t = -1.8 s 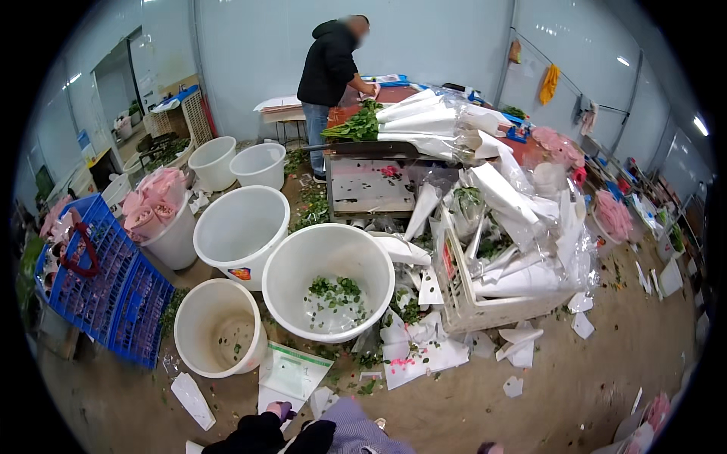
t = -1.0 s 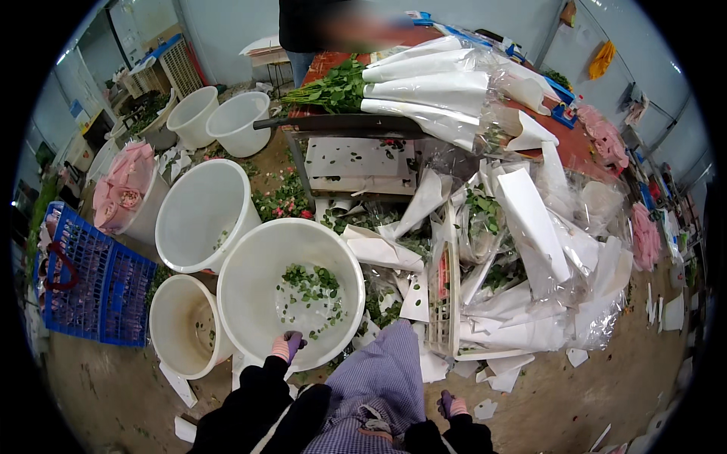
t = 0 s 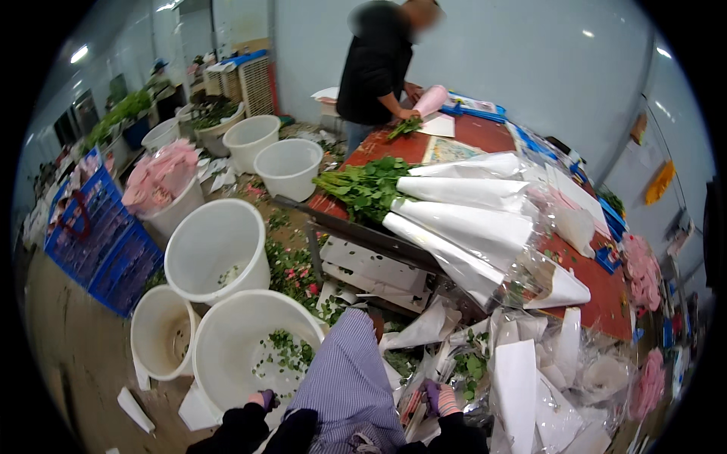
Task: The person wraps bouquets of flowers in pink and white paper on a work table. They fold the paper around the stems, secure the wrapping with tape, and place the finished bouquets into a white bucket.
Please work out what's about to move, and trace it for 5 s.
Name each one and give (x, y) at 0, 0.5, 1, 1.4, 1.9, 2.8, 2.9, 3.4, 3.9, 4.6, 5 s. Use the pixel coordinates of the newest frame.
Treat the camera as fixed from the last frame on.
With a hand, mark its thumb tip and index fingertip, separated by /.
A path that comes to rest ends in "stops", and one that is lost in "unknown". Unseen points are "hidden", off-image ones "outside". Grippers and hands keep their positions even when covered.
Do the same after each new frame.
bunch of pale pink roses: (406, 126) (406, 126) (406, 126) (406, 126) (406, 126) (406, 126) (406, 126) (422, 115) (425, 112) (433, 128) (414, 128)
pink and white wrapping paper: (433, 109) (433, 109) (433, 109) (433, 109) (433, 109) (433, 109) (433, 109) (433, 109) (433, 109) (420, 138) (414, 142)
left hand: (274, 397)/(274, 401) (269, 302)/(274, 310) (301, 216)/(299, 222) (275, 186)/(281, 186) (216, 231)/(212, 237) (325, 169)/(321, 173) (315, 167)/(311, 170) (344, 147)/(344, 146) (391, 98)/(396, 102) (386, 120)/(389, 127) (378, 117)/(378, 125)
right hand: (427, 382)/(421, 392) (450, 318)/(450, 313) (412, 243)/(422, 244) (436, 297)/(446, 297) (410, 318)/(418, 295) (402, 240)/(414, 240) (418, 213)/(430, 210) (411, 128)/(423, 127) (419, 114)/(430, 118) (422, 131)/(439, 128) (404, 127)/(419, 126)

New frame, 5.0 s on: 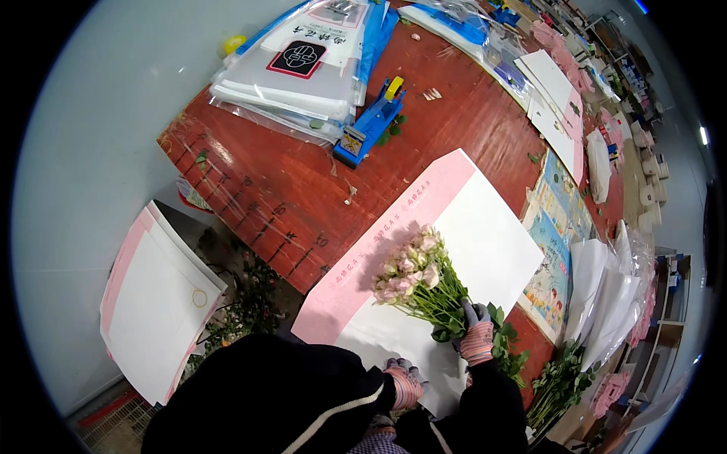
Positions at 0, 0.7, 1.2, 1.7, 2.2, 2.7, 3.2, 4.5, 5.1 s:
bunch of pale pink roses: (445, 304) (461, 309) (494, 339) (500, 340) (489, 349) (492, 343) (502, 370) (489, 359) (493, 379)
pink and white wrapping paper: (420, 284) (472, 266) (441, 254) (442, 249) (415, 243) (425, 237) (431, 281) (425, 297) (409, 280)
left hand: (417, 393)/(411, 379) (440, 335)/(448, 317) (450, 284)/(464, 263) (458, 325)/(465, 314) (461, 335)/(472, 325) (394, 219)/(381, 192) (378, 287)/(359, 270) (440, 349)/(460, 324) (446, 337)/(455, 332)
right hand: (452, 334)/(464, 300) (491, 382)/(510, 356) (480, 310)/(482, 308) (482, 329)/(495, 315) (457, 339)/(461, 331) (467, 326)/(473, 313) (463, 355)/(471, 344) (500, 312)/(513, 304) (442, 356)/(450, 349)

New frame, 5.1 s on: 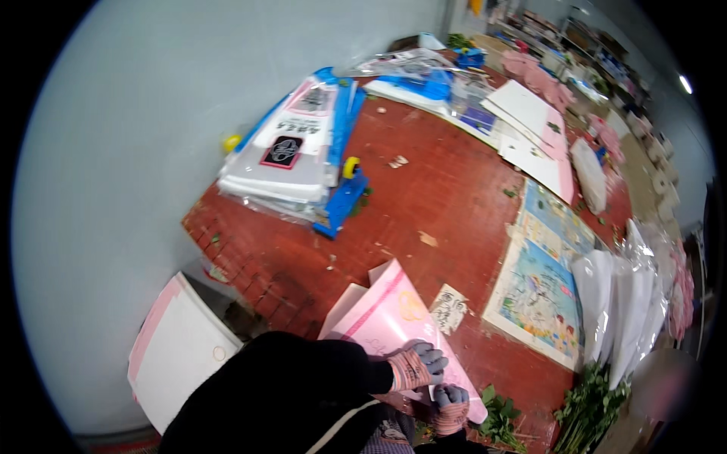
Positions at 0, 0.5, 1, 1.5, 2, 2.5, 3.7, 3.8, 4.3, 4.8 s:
bunch of pale pink roses: (495, 413) (490, 399) (484, 385) (504, 410) (504, 417) (518, 428) (515, 421) (511, 419) (505, 421) (511, 426)
pink and white wrapping paper: (392, 331) (361, 335) (391, 336) (407, 343) (408, 341) (411, 344) (412, 338) (399, 335) (411, 341) (394, 336)
blue tape dispenser: (342, 199) (337, 199) (434, 244) (533, 334) stops
left hand: (428, 377)/(437, 372) (421, 396)/(433, 386) (424, 396)/(437, 388) (414, 387)/(423, 379) (413, 386)/(427, 378) (410, 395)/(426, 379) (410, 397)/(429, 383) (409, 395)/(428, 382) (411, 394)/(431, 380) (397, 368)/(405, 357)
right hand: (432, 396)/(438, 389) (328, 239)/(336, 220) (449, 276)/(448, 264) (530, 372)/(539, 360) (433, 400)/(436, 386) (492, 393)/(498, 384) (483, 375)/(477, 376) (480, 373)/(471, 377) (426, 405)/(435, 412) (445, 392)/(445, 364)

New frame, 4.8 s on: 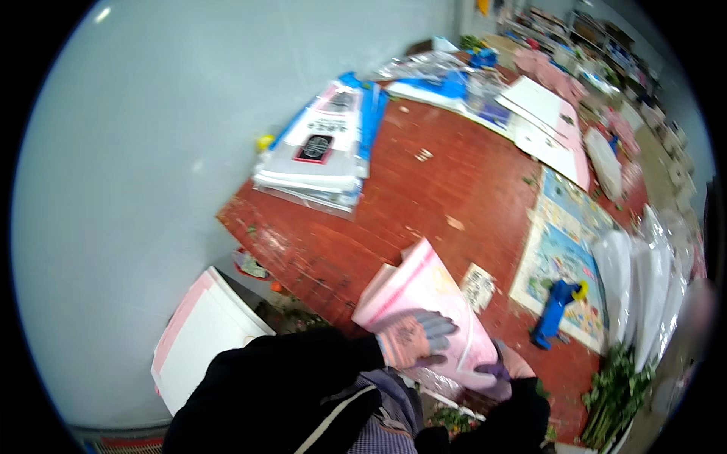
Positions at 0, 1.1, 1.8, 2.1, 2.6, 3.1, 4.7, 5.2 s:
bunch of pale pink roses: (541, 397) (392, 426) (523, 447) (528, 396) (496, 375) (491, 376) (457, 294) (423, 240)
pink and white wrapping paper: (423, 312) (616, 351) hidden outside outside outside (493, 422) (489, 395)
clear printed plastic sleeve: (319, 138) (341, 176) (394, 239) (412, 248) (411, 256) (437, 275) (420, 191) (439, 261)
left hand: (427, 342)/(434, 331) (381, 228)/(380, 223) (418, 296)/(418, 295) (413, 304)/(414, 300) (431, 320)/(427, 307) (455, 317)/(453, 309) (408, 247)/(408, 217) (459, 336)/(457, 329)
right hand: (474, 367)/(472, 340) outside/(522, 438) unknown

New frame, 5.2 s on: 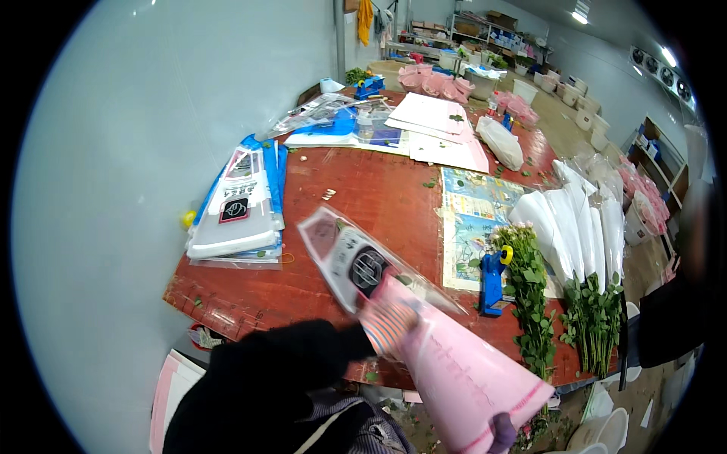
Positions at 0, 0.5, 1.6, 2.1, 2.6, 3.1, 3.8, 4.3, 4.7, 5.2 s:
bunch of pale pink roses: (352, 259) (281, 264) (377, 344) (436, 338) (482, 365) (527, 380) (505, 344) (511, 343) (510, 345) (513, 350)
pink and white wrapping paper: (460, 369) (448, 321) (379, 241) (400, 250) (380, 270) (373, 295) (370, 304) (376, 298) (378, 311) (401, 316)
clear printed plastic sleeve: (361, 263) (407, 309) (379, 251) (404, 260) (387, 277) (381, 304) (379, 310) (382, 303) (384, 315) (405, 320)
left hand: (410, 328)/(407, 324) (259, 255)/(258, 240) (368, 349)/(370, 346) (435, 361)/(442, 354) (469, 355)/(472, 351) (474, 360)/(475, 354) (482, 343)/(477, 339) (475, 326)/(473, 321) (486, 334)/(482, 327) (484, 343)/(481, 337)
right hand: (472, 408)/(473, 403) (551, 308)/(544, 308) (396, 352)/(397, 350) (431, 368)/(447, 352) (481, 382)/(498, 359) (482, 372)/(494, 346) (513, 300)/(519, 296) (487, 353)/(487, 347) (483, 347)/(486, 334) (494, 331)/(494, 319)

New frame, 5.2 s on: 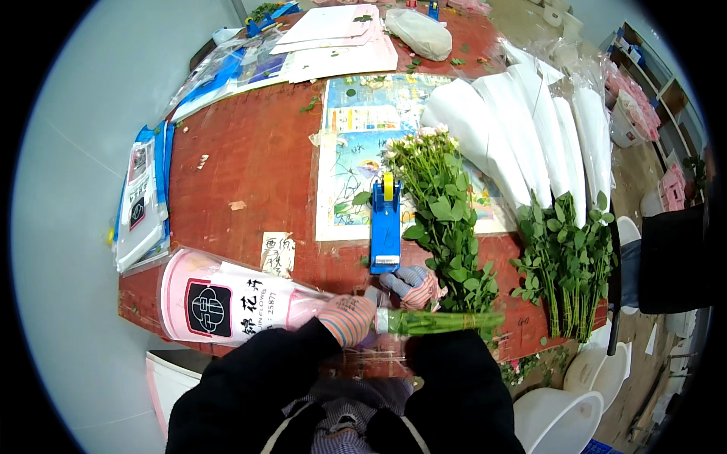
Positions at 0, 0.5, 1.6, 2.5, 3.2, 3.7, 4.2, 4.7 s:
bunch of pale pink roses: (415, 322) (419, 325) outside outside hidden hidden hidden hidden
pink and white wrapping paper: (233, 304) (230, 314) (383, 445) outside hidden hidden hidden hidden
clear printed plastic sleeve: (241, 308) (242, 319) (383, 450) outside hidden hidden hidden hidden
bunch of pale pink roses: (445, 221) (445, 221) (445, 221) (445, 221) (465, 235) (370, 210) (231, 339) (229, 333)
left hand: (364, 317)/(363, 307) (367, 323)/(367, 312) (385, 449)/(402, 435) outside (251, 359)/(251, 354) (217, 341)/(243, 319) (192, 334)/(199, 326) (193, 327)/(202, 321)
right hand: (390, 292)/(383, 277) (372, 360)/(364, 352) outside/(388, 453) outside (477, 330)/(488, 320) (422, 420)/(436, 405) (290, 351)/(286, 335) (287, 346)/(278, 330)

